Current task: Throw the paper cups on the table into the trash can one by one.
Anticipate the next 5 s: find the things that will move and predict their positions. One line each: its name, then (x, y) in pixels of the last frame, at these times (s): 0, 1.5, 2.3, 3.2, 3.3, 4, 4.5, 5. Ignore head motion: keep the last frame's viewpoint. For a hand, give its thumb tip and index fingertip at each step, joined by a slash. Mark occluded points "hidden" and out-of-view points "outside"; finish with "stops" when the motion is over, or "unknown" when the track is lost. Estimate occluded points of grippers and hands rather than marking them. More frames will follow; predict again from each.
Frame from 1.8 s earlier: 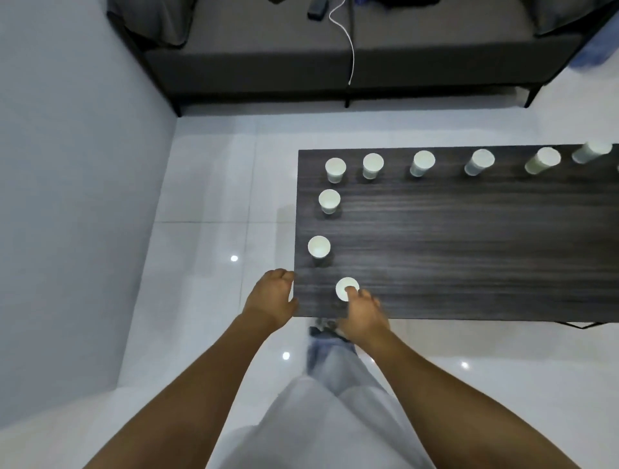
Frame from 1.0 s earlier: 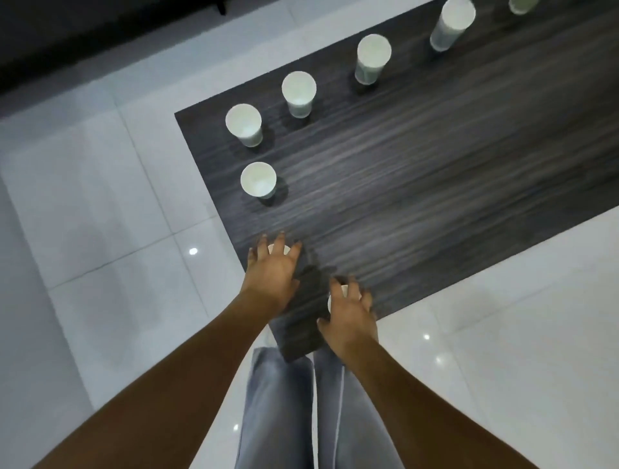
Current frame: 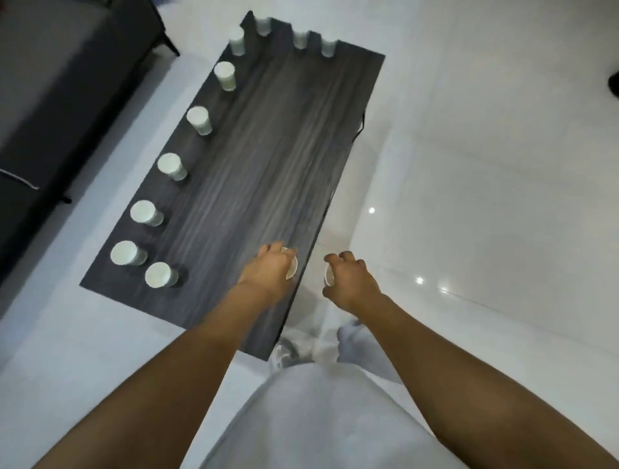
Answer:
white paper cup with blue print: (290, 263) (488, 196) (488, 196) (488, 196) (530, 201) (528, 210) (610, 140) outside
white paper cup with blue print: (330, 276) outside (610, 158) (562, 189) (561, 192) (566, 198) outside outside
left hand: (292, 277)/(293, 247) outside/(618, 161) (577, 155)/(568, 145) (543, 189)/(539, 177) (542, 192)/(538, 180) (541, 206)/(542, 195) outside outside
right hand: (326, 288)/(326, 257) outside (613, 159)/(608, 150) (564, 190)/(561, 182) (563, 193)/(560, 185) (566, 198)/(566, 192) outside outside

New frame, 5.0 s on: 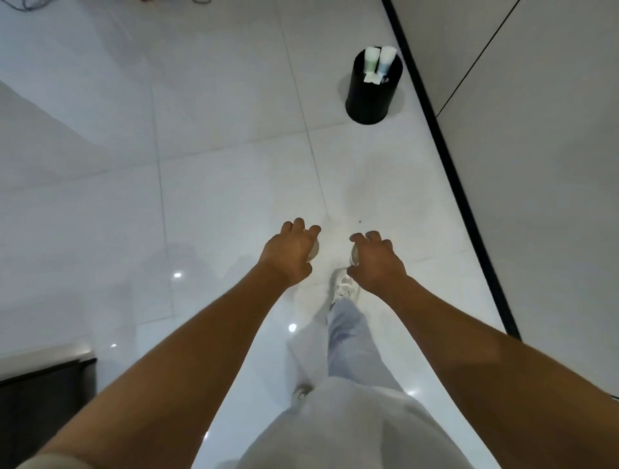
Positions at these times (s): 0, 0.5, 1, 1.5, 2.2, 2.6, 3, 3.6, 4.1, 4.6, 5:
white paper cup with blue print: (312, 249) (334, 130) outside outside (382, 7) (379, 42) (377, 53) (375, 37) hidden hidden hidden
white paper cup with blue print: (355, 255) (377, 120) (389, 5) outside (402, 10) (389, 44) (386, 51) (385, 38) hidden hidden hidden
left hand: (307, 261)/(313, 228) (332, 130)/(338, 107) outside outside (384, 6)/outside (381, 40)/(379, 32) (381, 54)/(378, 45) (373, 41)/(371, 27) outside outside (300, 158)/(275, 180)
right hand: (352, 266)/(353, 236) (374, 129)/(375, 107) (385, 8)/outside outside (398, 10)/(404, 3) (387, 43)/(392, 36) (380, 52)/(385, 45) (381, 40)/(385, 29) outside outside (292, 132)/(251, 141)

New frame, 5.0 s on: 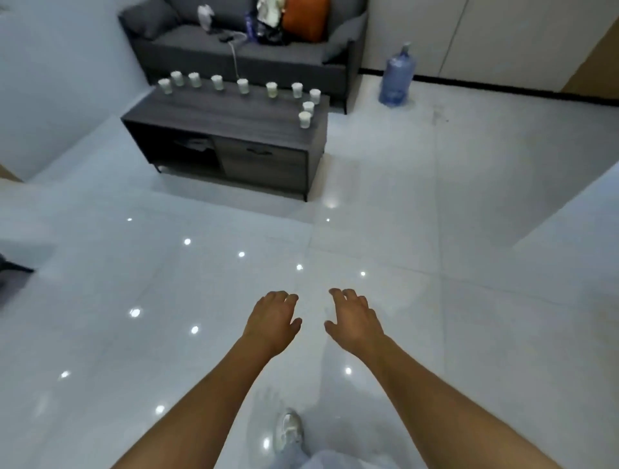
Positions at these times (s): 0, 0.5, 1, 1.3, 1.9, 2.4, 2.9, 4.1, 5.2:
white paper cup: (177, 77) (177, 77) (177, 77) (177, 77) (177, 77) (177, 77) (177, 77) (177, 77) (156, 63)
white paper cup: (165, 85) (165, 85) (165, 85) (165, 85) (165, 85) (165, 85) (165, 85) (165, 85) (148, 68)
left hand: (301, 314)/(296, 292) (179, 238)/(173, 227) (136, 151)/(131, 146) (99, 127)/(97, 123) (62, 87)/(62, 86) (52, 59)/(54, 60) (63, 39)/(70, 40) (156, 51)/(166, 54) (151, 61)/(157, 65)
right hand: (326, 320)/(332, 288) (203, 235)/(205, 215) (161, 148)/(162, 136) (121, 127)/(123, 117) (84, 87)/(89, 82) (70, 62)/(79, 61) (76, 49)/(88, 50) (148, 59)/(158, 64) (145, 66)/(154, 70)

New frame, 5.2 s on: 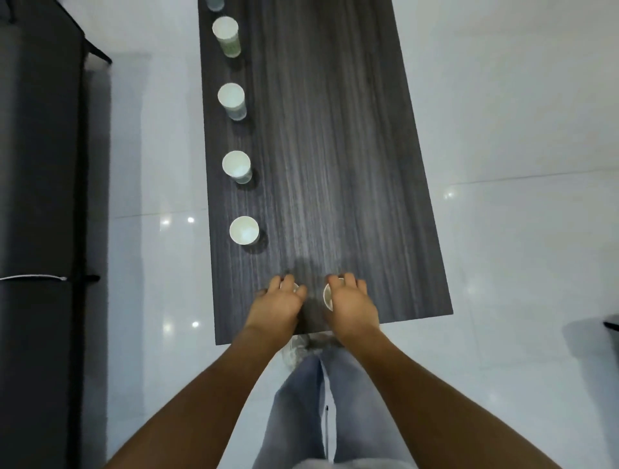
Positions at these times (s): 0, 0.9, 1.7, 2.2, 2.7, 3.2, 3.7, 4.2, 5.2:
white paper cup: (294, 289) outside outside outside outside outside outside outside outside
white paper cup: (332, 295) outside outside outside outside outside outside outside outside
left hand: (293, 310)/(301, 283) outside outside outside outside outside outside outside outside
right hand: (327, 308)/(328, 274) outside outside outside outside outside outside outside outside

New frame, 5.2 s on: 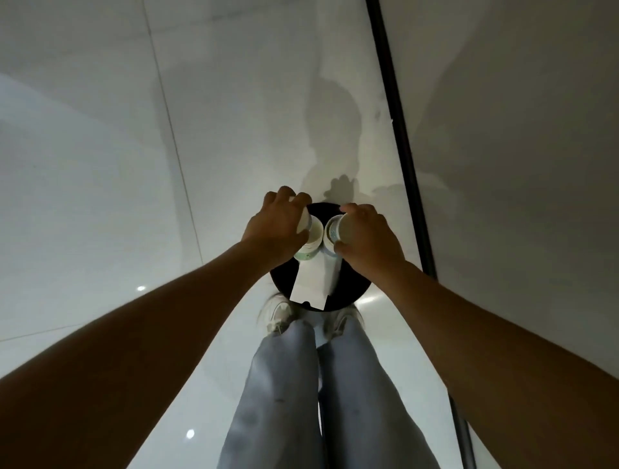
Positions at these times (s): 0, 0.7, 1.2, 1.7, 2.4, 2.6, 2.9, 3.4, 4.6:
white paper cup: (303, 221) (308, 236) stops
left hand: (305, 230)/(306, 195) (306, 246)/(304, 200) outside unknown
right hand: (334, 243)/(342, 204) (330, 243)/(337, 197) (60, 337)/(7, 187) unknown

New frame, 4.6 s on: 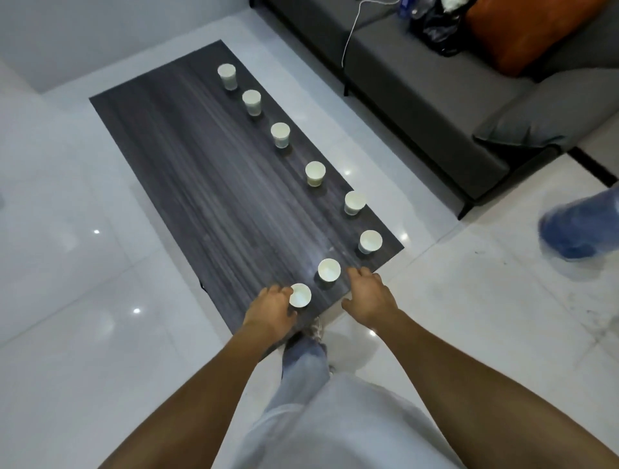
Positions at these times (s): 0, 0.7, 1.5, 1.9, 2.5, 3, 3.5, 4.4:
white paper cup: (300, 296) (304, 290) (295, 302) (245, 375) outside outside outside hidden
white paper cup: (329, 271) (325, 271) (316, 283) (266, 334) outside outside outside hidden
left hand: (294, 308)/(289, 289) (312, 286)/(304, 270) (296, 305)/(291, 288) (247, 389)/(231, 369) outside outside unknown
right hand: (343, 296)/(348, 268) (322, 279)/(319, 256) (320, 287)/(307, 271) (274, 344)/(251, 328) outside outside outside unknown

